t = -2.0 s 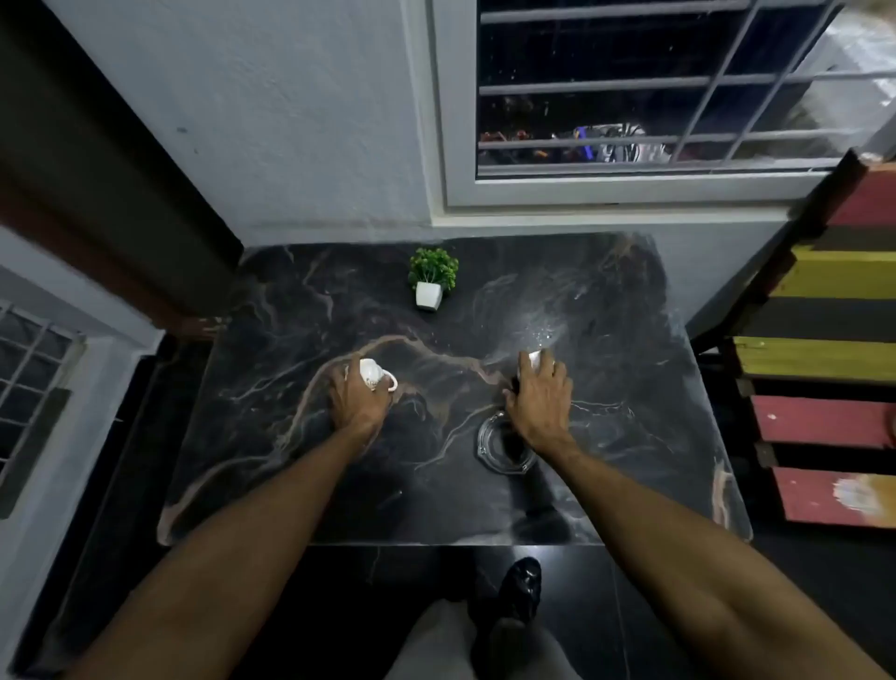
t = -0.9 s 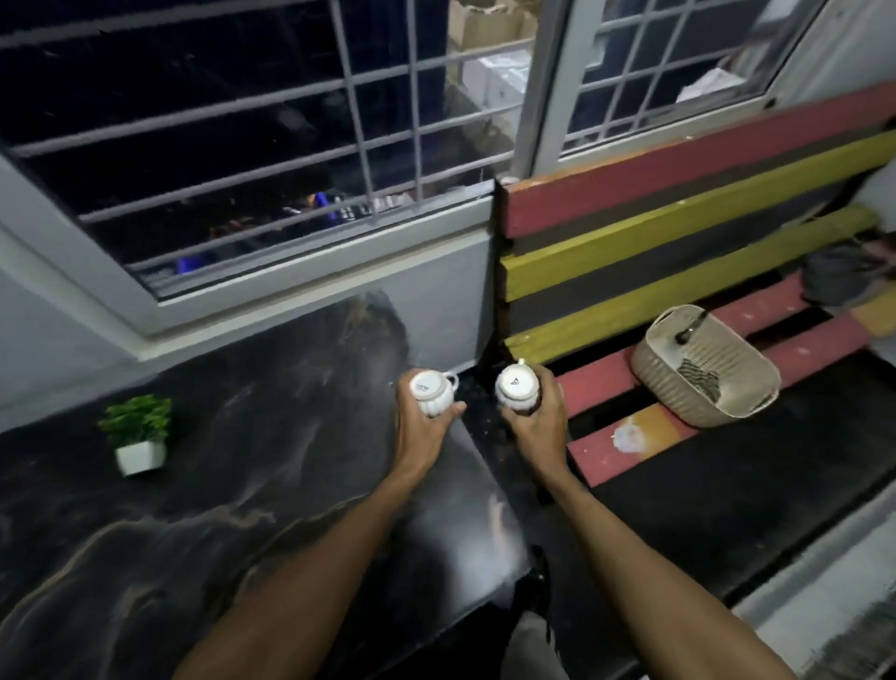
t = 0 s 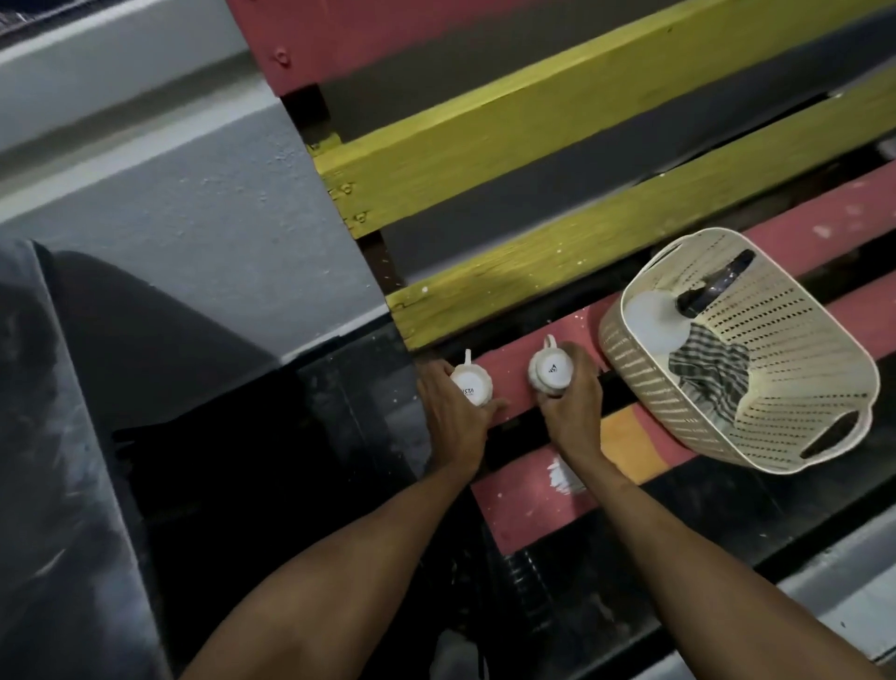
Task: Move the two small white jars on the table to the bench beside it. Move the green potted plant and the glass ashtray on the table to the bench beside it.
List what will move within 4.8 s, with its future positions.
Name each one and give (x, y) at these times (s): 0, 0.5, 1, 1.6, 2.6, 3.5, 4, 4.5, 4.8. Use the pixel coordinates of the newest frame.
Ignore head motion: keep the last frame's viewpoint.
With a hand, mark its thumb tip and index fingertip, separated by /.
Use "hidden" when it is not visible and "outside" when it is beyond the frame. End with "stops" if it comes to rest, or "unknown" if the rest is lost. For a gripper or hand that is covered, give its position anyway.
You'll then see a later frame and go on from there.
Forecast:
green plant in white pot: outside outside outside outside outside (171, 626) (518, 494) (530, 483) (526, 484)
clear glass ashtray: outside outside outside outside outside outside (619, 503) (598, 470) (596, 469)
left hand: (512, 403)/(459, 375) (506, 397)/(461, 369) (463, 446)/(395, 377) outside outside outside/(202, 620) (528, 545)/(512, 516) (534, 516)/(512, 480) (527, 521)/(504, 477)
right hand: (540, 389)/(556, 351) (544, 389)/(556, 349) (506, 424)/(549, 374) outside outside outside (663, 520)/(652, 498) (629, 486)/(621, 473) (626, 479)/(623, 467)

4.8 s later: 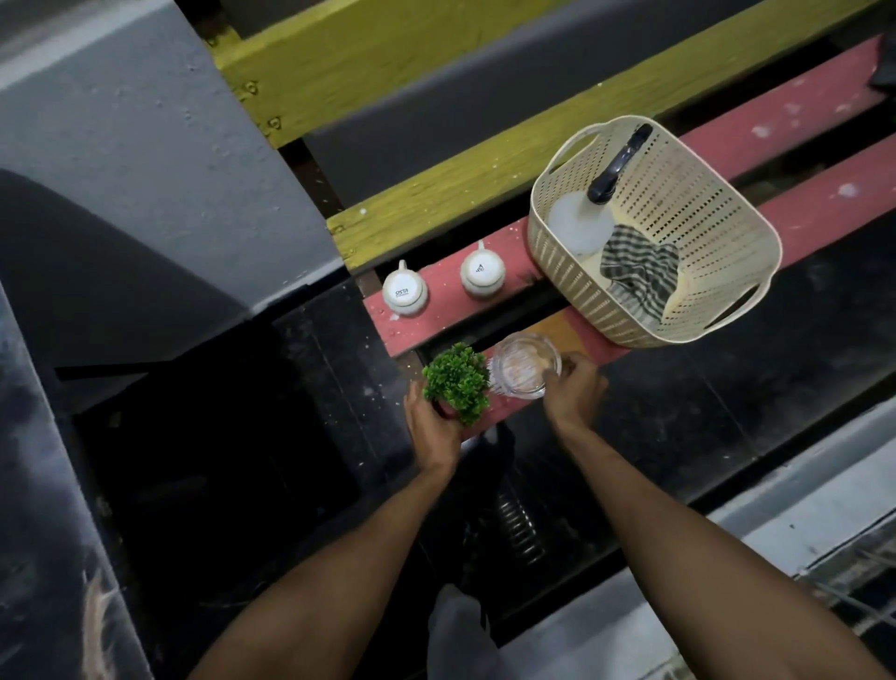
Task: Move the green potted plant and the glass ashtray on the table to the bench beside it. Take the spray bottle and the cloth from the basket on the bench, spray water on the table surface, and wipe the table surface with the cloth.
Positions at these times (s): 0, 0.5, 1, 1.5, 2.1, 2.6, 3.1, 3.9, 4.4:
white spray bottle with black nozzle: (589, 209) (589, 209) (589, 209) (595, 198) (637, 171) (252, 162) outside outside outside
checkered cloth: (640, 271) (640, 271) (640, 271) (637, 256) (656, 227) (483, 133) outside outside outside
left hand: (460, 417)/(438, 379) (417, 439)/(413, 390) (551, 266)/(529, 198) (607, 220)/(586, 160) (676, 157)/(640, 115) (249, 2)/(252, 19) outside outside outside
right hand: (551, 372)/(550, 363) (552, 391)/(573, 376) (633, 296)/(676, 256) (615, 284)/(652, 243) (664, 230)/(656, 216) (500, 161)/(504, 82) outside outside outside

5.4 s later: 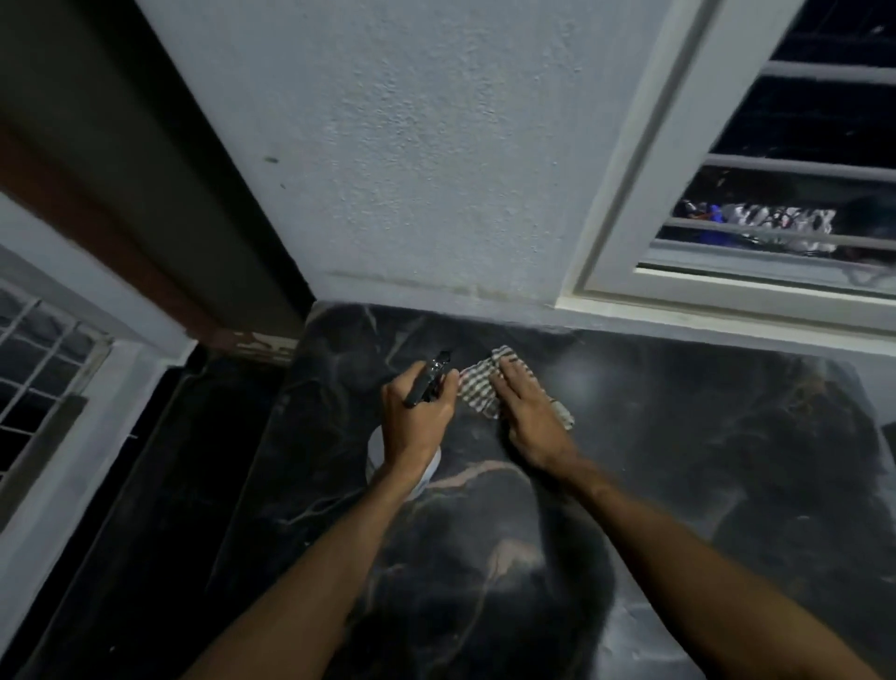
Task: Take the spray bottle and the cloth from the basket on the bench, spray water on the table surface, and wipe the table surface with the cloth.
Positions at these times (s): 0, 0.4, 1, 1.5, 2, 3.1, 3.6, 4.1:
white spray bottle with black nozzle: (407, 442) (334, 485) (336, 540) (268, 483) (222, 454) (584, 506) (721, 480) (604, 438)
checkered cloth: (504, 387) (459, 370) (515, 399) (370, 361) (310, 347) (690, 435) (843, 403) (710, 363)
left hand: (450, 373)/(441, 391) (385, 400)/(372, 425) (377, 429)/(377, 450) (308, 387)/(303, 406) (262, 368)/(254, 382) (630, 423)/(620, 448) (782, 417)/(761, 441) (651, 364)/(638, 385)
right hand: (508, 414)/(497, 372) (465, 400)/(449, 356) (514, 434)/(503, 386) (369, 381)/(355, 349) (301, 370)/(294, 338) (710, 469)/(678, 425) (837, 432)/(834, 393) (697, 383)/(691, 349)

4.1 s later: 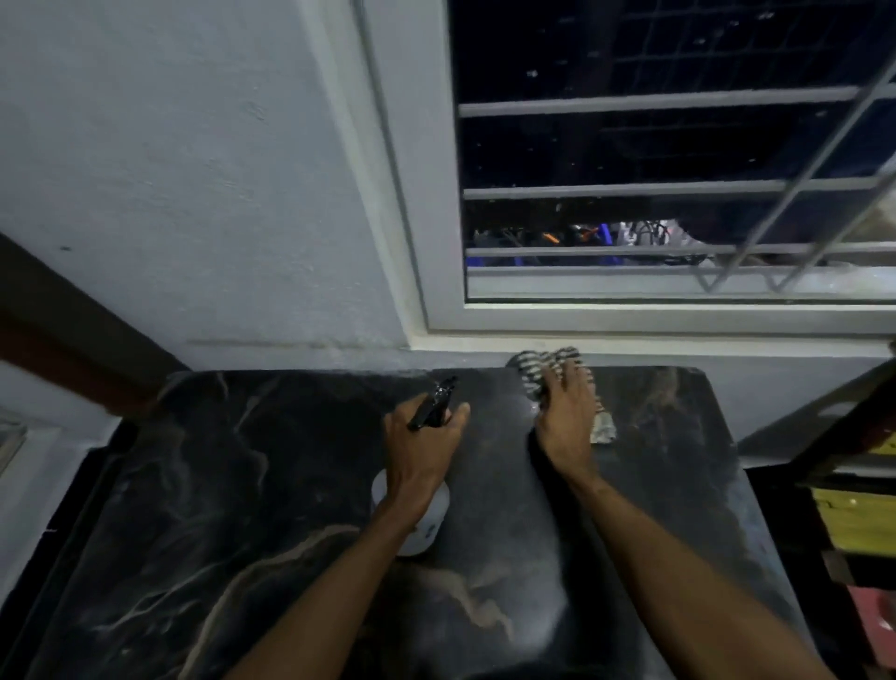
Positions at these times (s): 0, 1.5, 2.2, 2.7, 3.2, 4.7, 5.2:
white spray bottle with black nozzle: (413, 491) (181, 487) (551, 490) (596, 554) outside outside outside
checkered cloth: (560, 387) (345, 396) (688, 383) (690, 450) (582, 534) (166, 521) (118, 521)
left hand: (463, 404)/(447, 429) (232, 402)/(217, 423) (599, 415)/(591, 431) (649, 467)/(639, 489) (471, 584)/(449, 639) outside outside
right hand: (546, 410)/(545, 375) (345, 429)/(333, 387) (685, 415)/(678, 377) (720, 488)/(681, 439) (593, 584)/(565, 523) (178, 545)/(165, 511) (138, 539)/(114, 518)

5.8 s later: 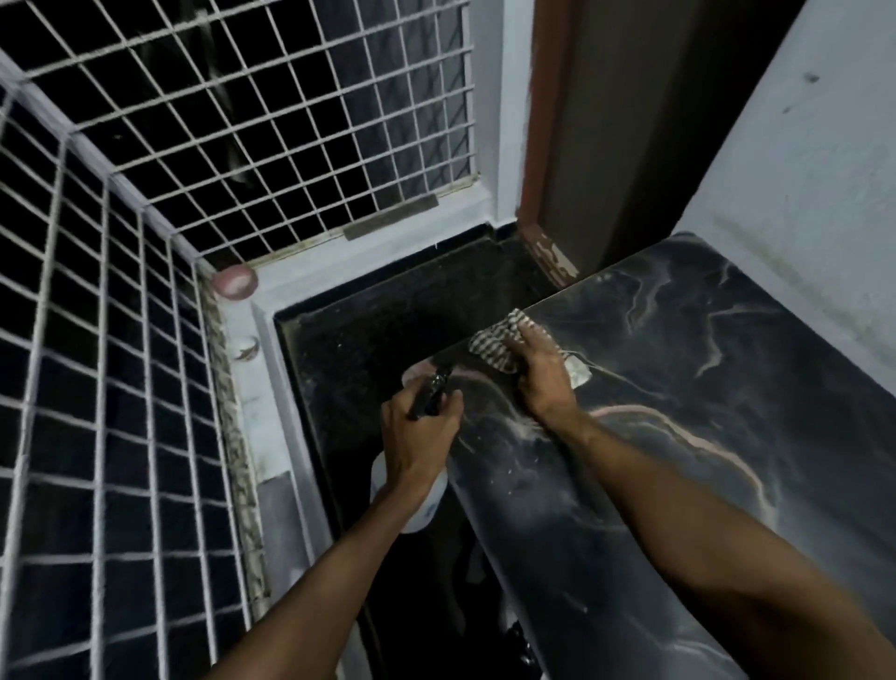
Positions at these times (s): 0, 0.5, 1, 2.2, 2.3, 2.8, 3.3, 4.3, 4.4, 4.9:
white spray bottle with black nozzle: (412, 471) (351, 509) (371, 598) (391, 642) (397, 629) (362, 526) (362, 412) (574, 497) (587, 526) outside
checkered cloth: (518, 349) (470, 402) (599, 530) (498, 517) (545, 445) (449, 406) (543, 341) (774, 526) (784, 577) outside
left hand: (456, 389)/(454, 387) (397, 426)/(388, 448) (445, 520)/(420, 556) (432, 528)/(429, 549) (440, 516)/(436, 549) (400, 443)/(399, 456) (417, 354)/(400, 372) (665, 464)/(660, 478) (691, 495)/(685, 510) (794, 668)/(770, 672)
right hand: (523, 370)/(509, 339) (485, 427)/(464, 391) (614, 601)/(580, 519) (517, 535)/(481, 498) (556, 487)/(527, 436) (449, 427)/(430, 400) (540, 369)/(535, 331) (751, 558)/(747, 503) (782, 619)/(774, 556) outside

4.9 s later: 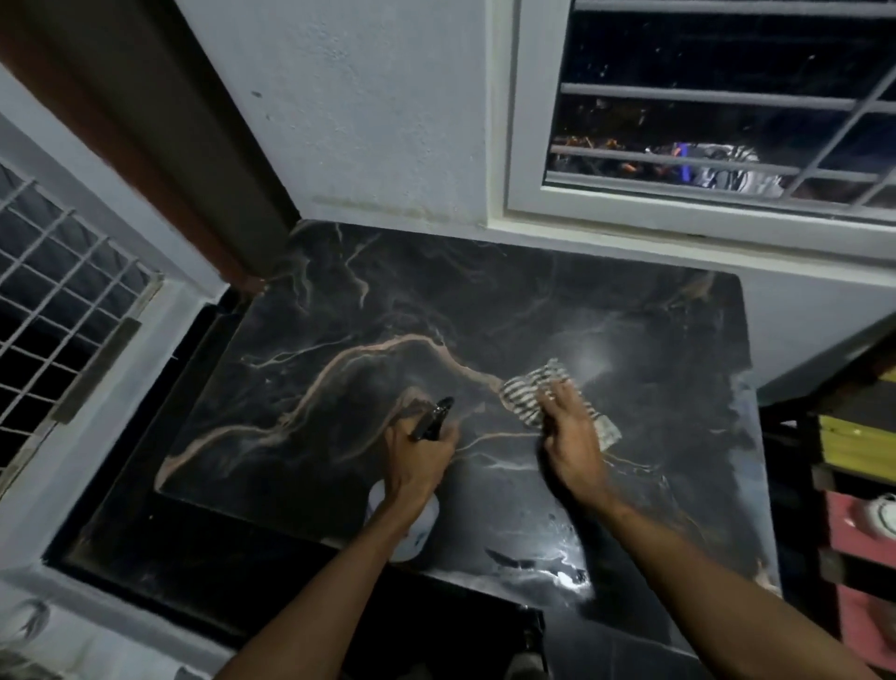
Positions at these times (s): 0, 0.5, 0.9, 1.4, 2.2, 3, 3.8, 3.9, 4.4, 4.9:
white spray bottle with black nozzle: (406, 501) (325, 535) (348, 587) (335, 656) (258, 637) outside (234, 655) (258, 647) outside outside
checkered cloth: (552, 400) (492, 428) (643, 540) (453, 498) (417, 525) (635, 617) (344, 536) (407, 555) (686, 620) (762, 593)
left hand: (453, 420)/(448, 433) (384, 467)/(364, 488) (423, 529)/(394, 552) (396, 565)/(381, 590) (310, 552)/(296, 576) (453, 641)/(430, 677) (290, 568)/(272, 593) (314, 564)/(295, 591) (594, 658)/outside (708, 633)/(665, 665)
right hand: (558, 434)/(540, 392) (482, 474)/(479, 426) (639, 595)/(642, 531) (464, 549)/(448, 487) (420, 580)/(412, 512) outside/(635, 608) (358, 579)/(332, 529) (416, 601)/(401, 543) (691, 675)/(676, 607) (761, 649)/(756, 582)

